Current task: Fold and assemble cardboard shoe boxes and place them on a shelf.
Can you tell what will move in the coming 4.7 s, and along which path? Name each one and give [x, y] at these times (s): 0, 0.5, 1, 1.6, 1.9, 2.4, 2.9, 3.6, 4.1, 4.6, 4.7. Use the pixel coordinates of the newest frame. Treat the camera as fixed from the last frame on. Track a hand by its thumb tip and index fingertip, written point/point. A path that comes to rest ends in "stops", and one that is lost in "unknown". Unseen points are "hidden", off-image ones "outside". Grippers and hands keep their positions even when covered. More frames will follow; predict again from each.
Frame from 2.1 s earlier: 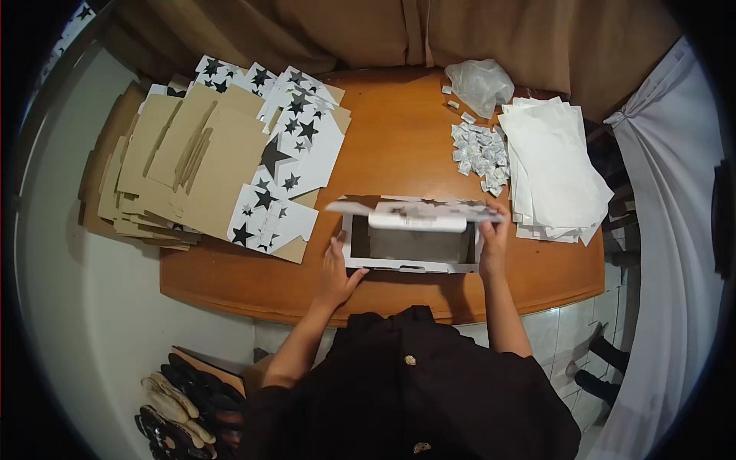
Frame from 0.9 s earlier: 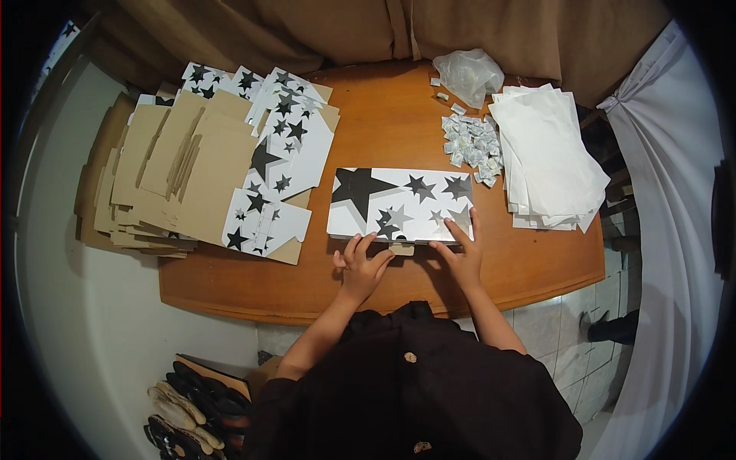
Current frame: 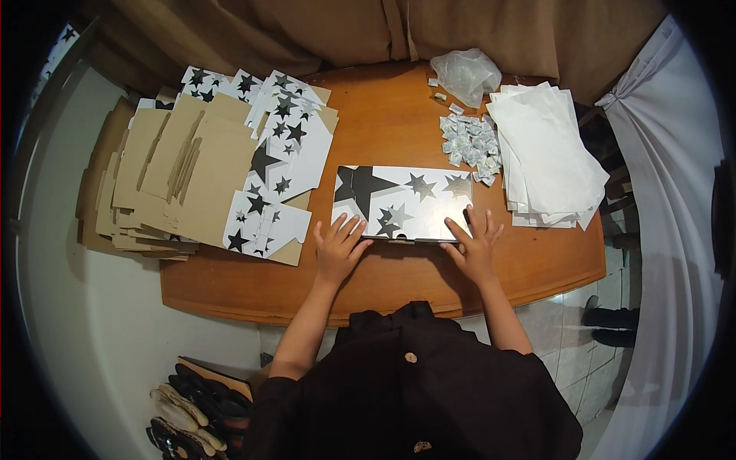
star-patterned shoe box: [401, 205] [402, 200] [404, 198] [404, 196] [404, 196] [401, 199] [396, 172] [118, 158] [47, 135] hidden hidden
left hand: [371, 244]/[363, 226] [368, 240]/[368, 226] [370, 239]/[371, 224] [371, 239]/[371, 225] [371, 238]/[371, 224] [366, 240]/[332, 218] [332, 230]/[312, 203] [124, 211]/[104, 192] [42, 180]/[42, 157] unknown
right hand: [444, 248]/[450, 223] [447, 235]/[448, 220] [414, 242]/[409, 237] [414, 230]/[419, 220] [414, 235]/[418, 221] [459, 236]/[472, 202] [482, 206]/[510, 178] [283, 162]/[306, 102] [128, 97]/[152, 58] unknown

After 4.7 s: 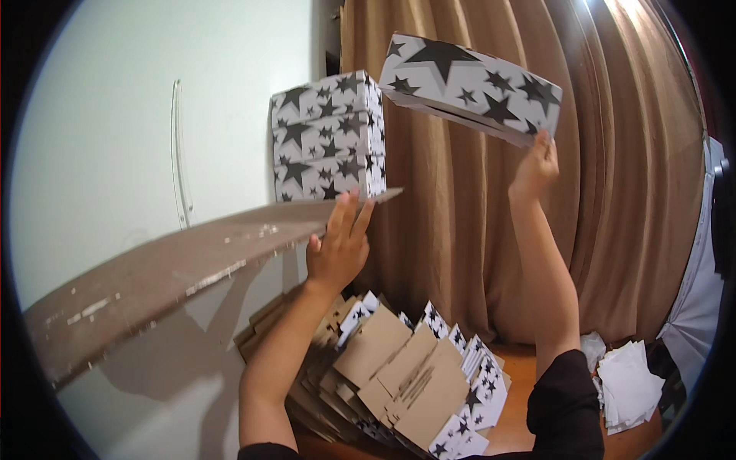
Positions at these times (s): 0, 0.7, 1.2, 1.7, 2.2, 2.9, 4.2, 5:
star-patterned shoe box: [471, 89] [390, 49] [350, 58] [340, 60] [317, 65] [323, 58] hidden hidden
star-patterned folding cardboard shoe box: [451, 402] [451, 402] [451, 402] [451, 402] [451, 402] [451, 402] [450, 404] [499, 395]
left hand: [359, 234]/[373, 204] [355, 240]/[353, 212] [356, 243]/[354, 218] [352, 243]/[349, 219] [338, 243]/[335, 220] unknown
right hand: [544, 130]/[538, 129] [443, 52]/[463, 55] [400, 53]/[413, 46] [397, 53]/[403, 53] [360, 70]/[384, 68] [398, 119]/[408, 92] [481, 454]/[492, 442] [545, 432]/[545, 425]

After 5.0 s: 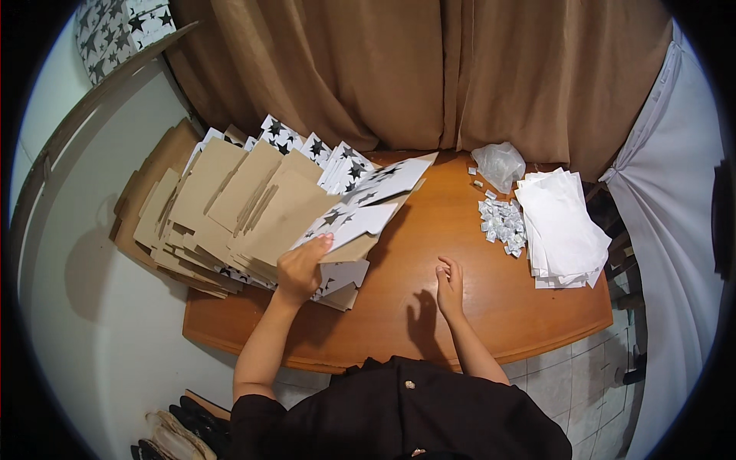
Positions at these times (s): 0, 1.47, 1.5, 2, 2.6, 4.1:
star-patterned folding cardboard shoe box: [351, 215] [413, 306] [413, 307] [423, 315] [422, 311] [430, 311]
left hand: [321, 253]/[329, 243] [343, 281]/[355, 278] [342, 282]/[355, 279] [366, 281]/[372, 284] [365, 283]/[360, 279] [361, 272]/[361, 268]
right hand: [437, 270]/[440, 259] [497, 284]/[500, 266] [490, 284]/[497, 267] [503, 284]/[486, 282] [491, 293]/[481, 291] [495, 283]/[481, 282]

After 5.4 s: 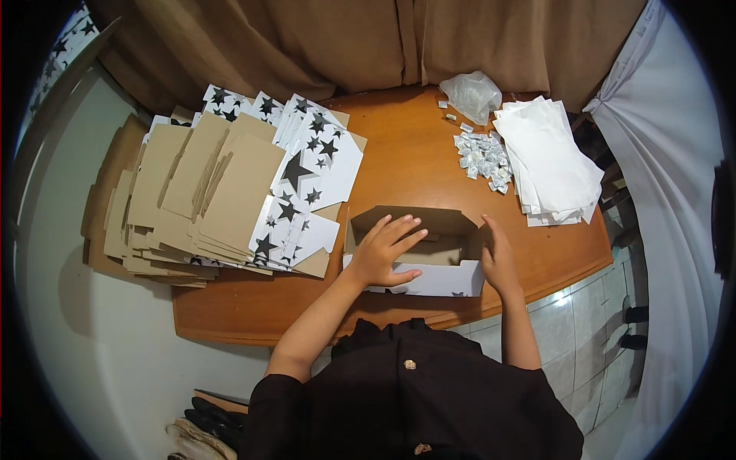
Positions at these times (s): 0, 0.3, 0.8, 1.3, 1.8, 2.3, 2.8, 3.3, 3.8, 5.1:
left hand: [418, 273]/[422, 231] [382, 263]/[377, 230] [401, 260]/[409, 237] [407, 261]/[397, 262] [394, 264]/[391, 255] [379, 279]/[369, 248] [371, 265]/[355, 245] [380, 251]/[355, 226] [343, 229]/[349, 244] [376, 296]/[368, 274]
right hand: [478, 250]/[481, 218] [496, 251]/[492, 228] [486, 244]/[493, 223] [452, 258]/[455, 239] [461, 246]/[471, 223] [470, 234]/[467, 220] [479, 233]/[470, 234] [458, 247]/[475, 220] [491, 240]/[477, 255] [481, 287]/[483, 269]

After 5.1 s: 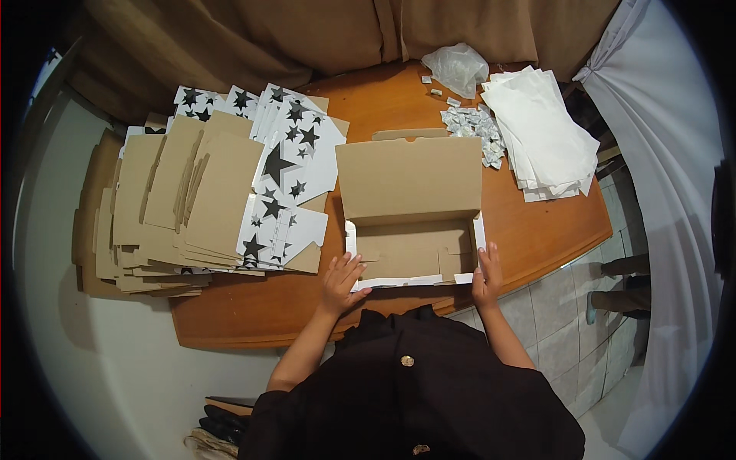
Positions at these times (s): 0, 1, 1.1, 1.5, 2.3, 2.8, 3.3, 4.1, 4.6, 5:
star-patterned folding cardboard shoe box: [412, 230] [412, 232] [413, 230] [410, 232] [417, 210] stops
white tissue paper sheet: [542, 131] [542, 131] [542, 131] [542, 131] [542, 131] [542, 131] [549, 130] [552, 133] [455, 217] [415, 234]
left hand: [372, 288]/[361, 265] [409, 274]/[409, 245] [413, 275]/[407, 242] [410, 285]/[400, 251] [407, 255]/[415, 222] [384, 234]/[385, 198] [393, 214]/[390, 181] [469, 184]/[463, 179] [395, 232]/[389, 234] [364, 256]/[359, 256]
right hand: [481, 269]/[481, 250] [438, 271]/[428, 246] [426, 278]/[419, 247] [413, 282]/[417, 247] [429, 260]/[415, 235] [540, 186]/[542, 172] [544, 184]/[547, 177] [520, 182]/[527, 184] [423, 276]/[426, 264] [432, 272]/[437, 250]

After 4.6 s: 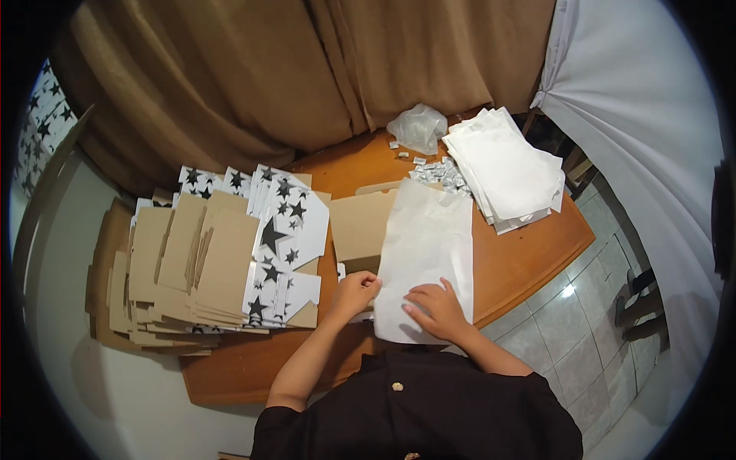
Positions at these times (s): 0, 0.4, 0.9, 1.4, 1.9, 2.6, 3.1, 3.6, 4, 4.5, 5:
white tissue paper sheet: [425, 260] [395, 280] [399, 284] [398, 291] [395, 285] [395, 284] [399, 282] [400, 285] [396, 287] [399, 287] [388, 287]
small silica gel packet: hidden hidden hidden hidden [463, 200] [474, 212] [448, 245] [447, 254] hidden hidden hidden
left hand: [379, 283]/[375, 286] [355, 307]/[351, 308] [387, 302]/[397, 289] [389, 309]/[394, 295] [393, 304]/[388, 286] [392, 319]/[383, 279] [384, 281]/[383, 245] [393, 280]/[388, 248] [381, 270]/[387, 246] [387, 307]/[393, 298] [366, 292]/[370, 280]
right hand: [406, 315]/[408, 305] [417, 312]/[418, 292] [406, 299]/[399, 278] [416, 305]/[412, 290] [462, 204]/[463, 198] [480, 216]/[485, 203] [458, 249]/[454, 243] [457, 254]/[451, 239] [424, 289]/[413, 286] [438, 284]/[422, 275] [406, 276]/[401, 263]

